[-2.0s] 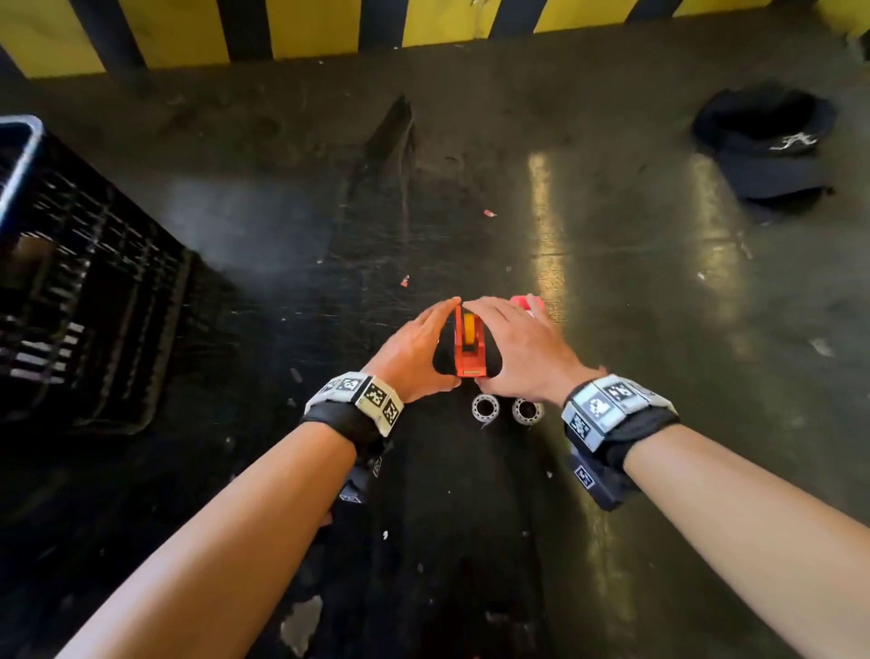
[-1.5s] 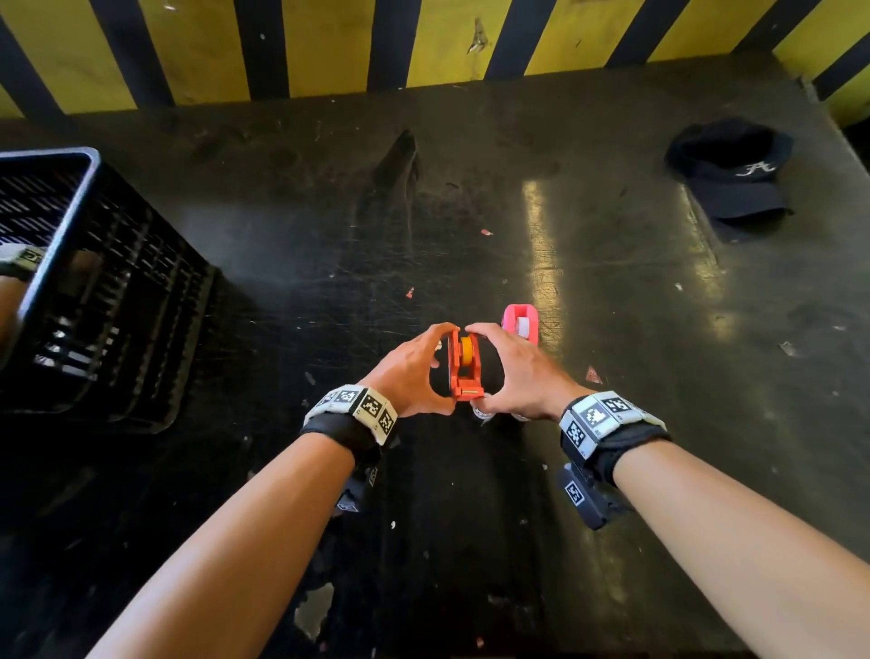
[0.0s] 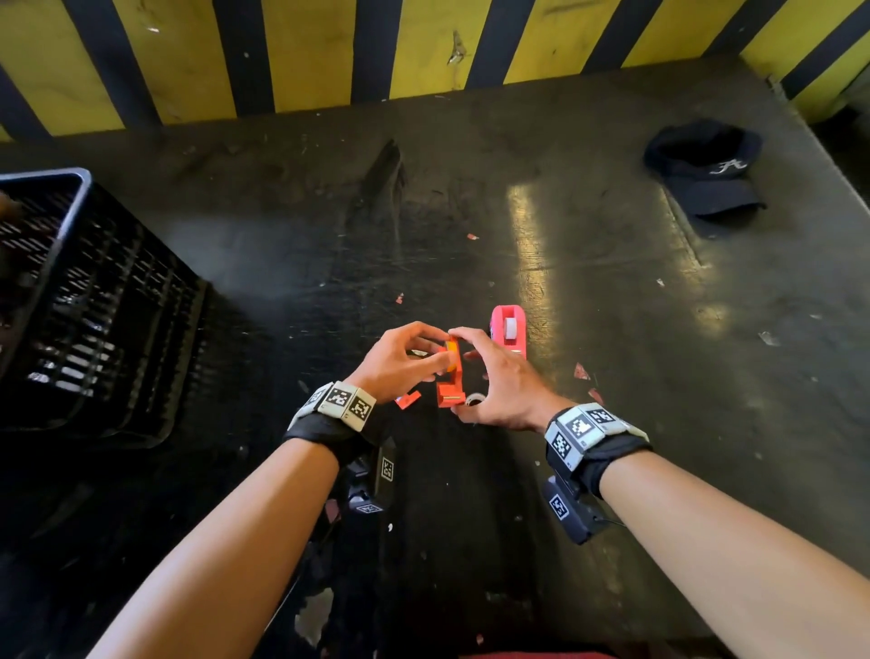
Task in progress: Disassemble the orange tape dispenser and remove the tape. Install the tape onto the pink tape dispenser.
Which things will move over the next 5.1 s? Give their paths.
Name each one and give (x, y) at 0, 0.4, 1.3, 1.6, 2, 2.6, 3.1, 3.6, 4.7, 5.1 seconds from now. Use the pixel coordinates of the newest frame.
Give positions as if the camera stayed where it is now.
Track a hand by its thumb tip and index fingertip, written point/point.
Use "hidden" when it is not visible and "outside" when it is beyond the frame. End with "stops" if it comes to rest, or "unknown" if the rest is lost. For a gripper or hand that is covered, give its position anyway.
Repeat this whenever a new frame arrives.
orange tape dispenser body: (453, 376) (495, 369) (520, 392) (494, 379) (481, 381) (484, 376) (490, 382) stops
yellow tape roll: (451, 355) (426, 420) (425, 444) stops
clear tape roll: (474, 401) (474, 401) (483, 369) (477, 358) (475, 357) (478, 355) (484, 363) (490, 361) (491, 356) (489, 367)
left hand: (451, 358)/(449, 339) (435, 432)/(433, 407) (481, 382)/(479, 354) (470, 366)/(474, 340) (475, 369)/(469, 329) (482, 363)/(480, 347) (483, 359)/(483, 354) (491, 395)/(491, 383) (487, 398)/(488, 382) (474, 381)/(505, 357)
right hand: (454, 412)/(452, 333) (493, 408)/(491, 333) (525, 421)/(520, 348) (500, 414)/(493, 336) (478, 416)/(477, 343) (480, 410)/(482, 339) (487, 416)/(486, 350) (488, 415)/(489, 345) (488, 411)/(493, 342) (497, 412)/(494, 342)

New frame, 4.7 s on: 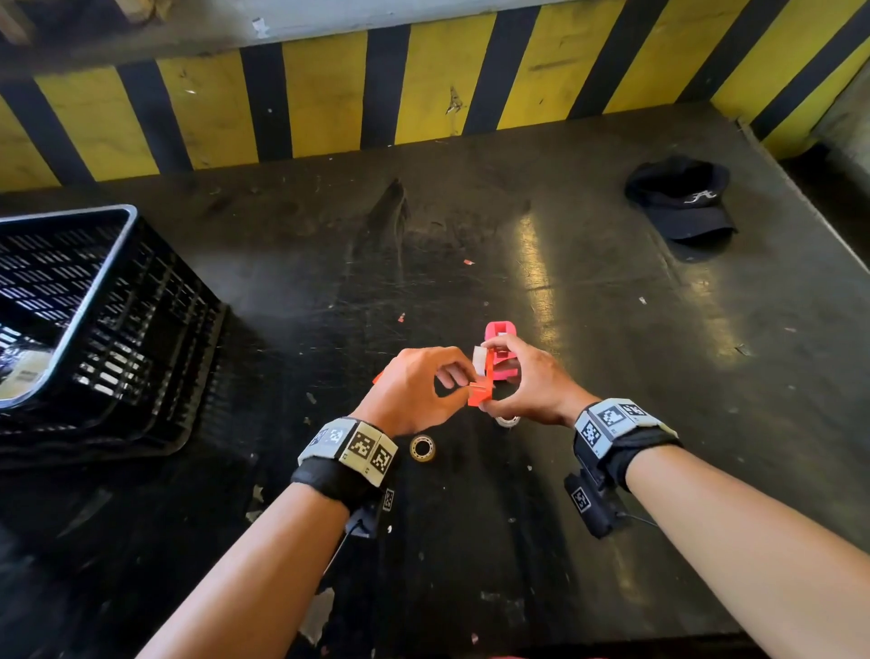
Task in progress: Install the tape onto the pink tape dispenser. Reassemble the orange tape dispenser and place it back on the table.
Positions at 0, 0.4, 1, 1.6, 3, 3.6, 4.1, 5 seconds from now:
orange tape dispenser body: (483, 380) (483, 383) (483, 388) (480, 387) (485, 391) (480, 379) (464, 376) (463, 357)
orange dispenser side cover: (377, 379) (377, 379) (377, 379) (377, 379) (377, 379) (377, 379) (397, 390) (439, 351)
clear tape roll: (480, 360) (478, 370) (478, 373) (474, 370) (481, 376) (478, 364) (460, 362) (457, 341)
left hand: (474, 395)/(475, 381) (464, 382)/(491, 360) (474, 375)/(490, 366) (462, 371)/(455, 361) (475, 400)/(458, 377) (453, 425)/(436, 404) (414, 418)/(385, 361) (440, 381)/(438, 327)
right hand: (477, 410)/(482, 349) (486, 412)/(483, 349) (484, 416)/(483, 358) (484, 414)/(482, 356) (482, 422)/(485, 361) (478, 414)/(480, 352) (465, 405)/(463, 349) (464, 383)/(457, 330)

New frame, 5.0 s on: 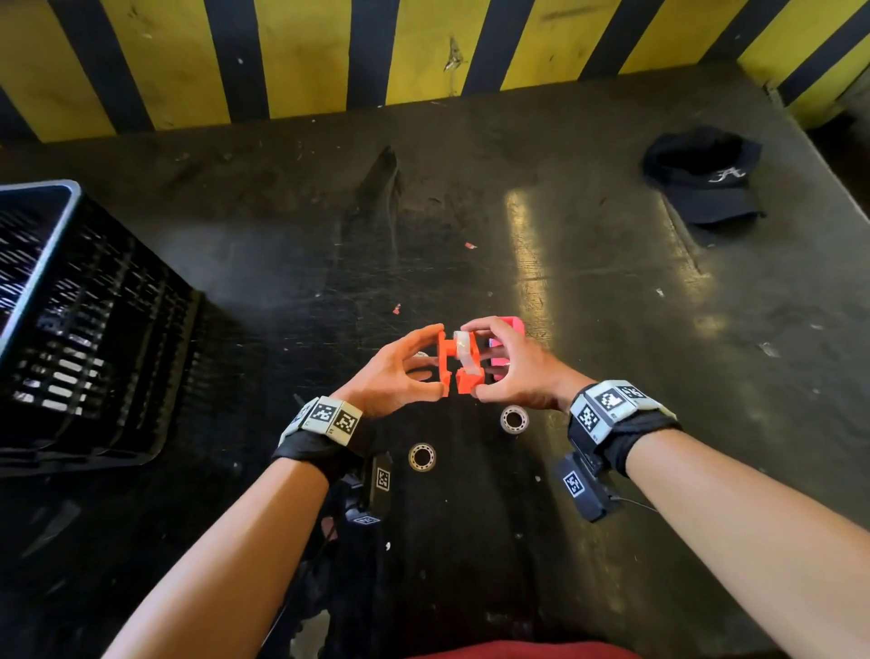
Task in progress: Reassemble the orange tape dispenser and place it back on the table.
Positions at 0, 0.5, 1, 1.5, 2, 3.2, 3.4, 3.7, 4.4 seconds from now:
orange tape dispenser body: (470, 365) (466, 369) (474, 365) (474, 366) (473, 360) (462, 340) stops
orange dispenser side cover: (444, 363) (451, 368) (459, 366) (458, 365) (459, 360) (451, 337) (452, 339) stops
left hand: (444, 393)/(441, 329) (457, 395)/(448, 333) (472, 384)/(471, 350) (470, 374)/(475, 364) (462, 373)/(460, 353) (466, 375)/(460, 289) (463, 376)/(461, 295) (459, 385)/(457, 298) (495, 357)/(492, 326)
right hand: (471, 395)/(463, 333) (471, 400)/(462, 338) (471, 396)/(471, 335) (468, 395)/(471, 336) (475, 392)/(473, 330) (496, 356)/(487, 301) (502, 374)/(500, 314) (509, 385)/(503, 312) (498, 400)/(498, 315)

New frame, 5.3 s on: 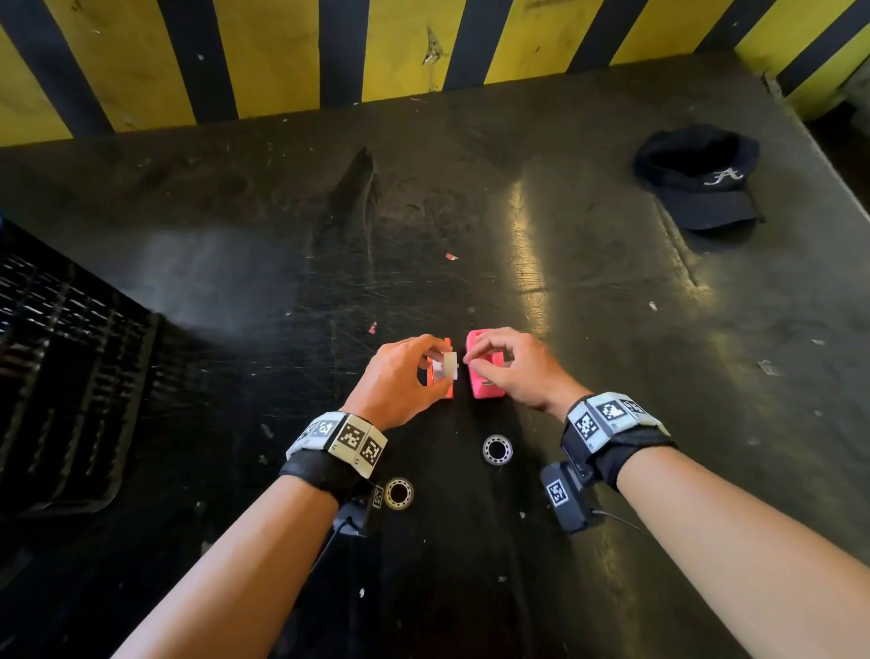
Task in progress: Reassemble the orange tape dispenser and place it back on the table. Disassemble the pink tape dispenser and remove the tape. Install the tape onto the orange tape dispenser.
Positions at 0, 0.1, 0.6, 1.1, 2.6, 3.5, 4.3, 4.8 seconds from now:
pink tape dispenser: (485, 364) (485, 364) (485, 364) (485, 364) (485, 364) (487, 363) (485, 393) (479, 403)
clear tape roll: (498, 450) (498, 450) (498, 450) (498, 450) (467, 445) (458, 386) (486, 381) (477, 389)
clear tape roll: (449, 365) (449, 371) (443, 418) (462, 479) stops
small clear plastic spindle: (458, 364) (459, 370) (467, 409) (511, 438) (478, 446) hidden hidden hidden
left hand: (451, 382)/(449, 348) (451, 391)/(449, 357) (450, 438)/(437, 402) (473, 490)/(459, 445) (466, 475)/(472, 432) (458, 408)/(459, 372) (485, 399)/(487, 364) (480, 416)/(481, 368)
right hand: (473, 368)/(467, 360) (466, 374)/(464, 368) (469, 412)/(475, 411) (520, 440)/(521, 441) (480, 450)/(477, 448) (495, 418)/(490, 330) (483, 446)/(479, 352) (478, 460)/(487, 354)

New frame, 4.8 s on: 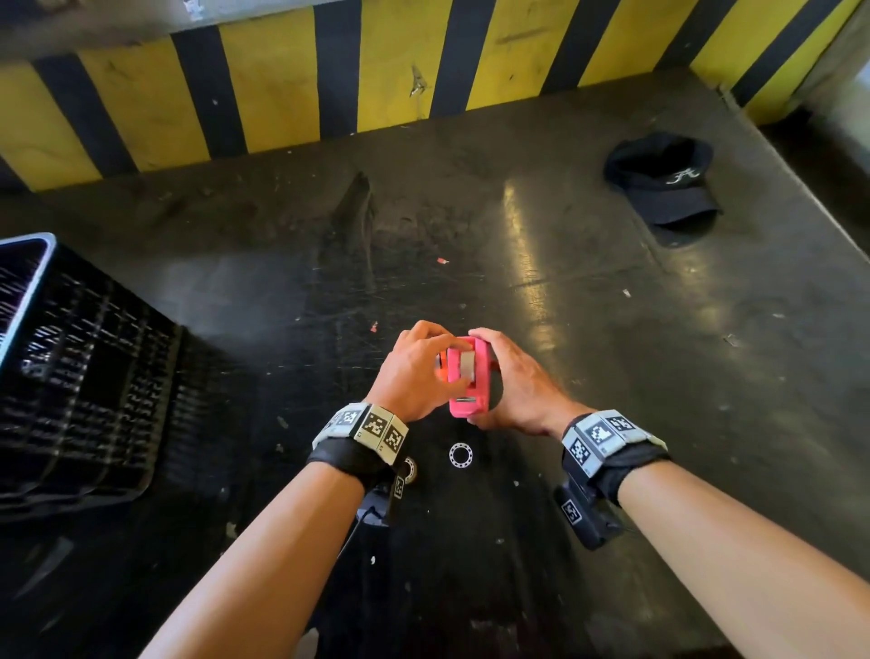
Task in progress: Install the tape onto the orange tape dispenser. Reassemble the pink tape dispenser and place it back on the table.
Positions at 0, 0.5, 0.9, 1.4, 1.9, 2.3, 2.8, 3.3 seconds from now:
pink tape dispenser: (468, 376) (465, 381) (468, 385) (474, 384) (478, 380) (490, 352) (480, 353) (480, 353)
clear tape roll: (466, 365) (465, 372) (468, 373) (474, 373) (478, 369) (489, 343) (480, 346) (480, 346)
left hand: (469, 386)/(468, 346) (463, 385)/(453, 360) (463, 377)/(462, 366) (468, 403)/(471, 400) (450, 410)/(471, 406) (403, 452)/(408, 425) (405, 491)/(413, 442) (406, 476)/(409, 448)
right hand: (469, 425)/(472, 334) (466, 429)/(469, 354) (471, 431)/(472, 355) (471, 429)/(474, 359) (475, 427)/(480, 350) (493, 393)/(494, 320) (484, 398)/(488, 314) (458, 476)/(451, 450)

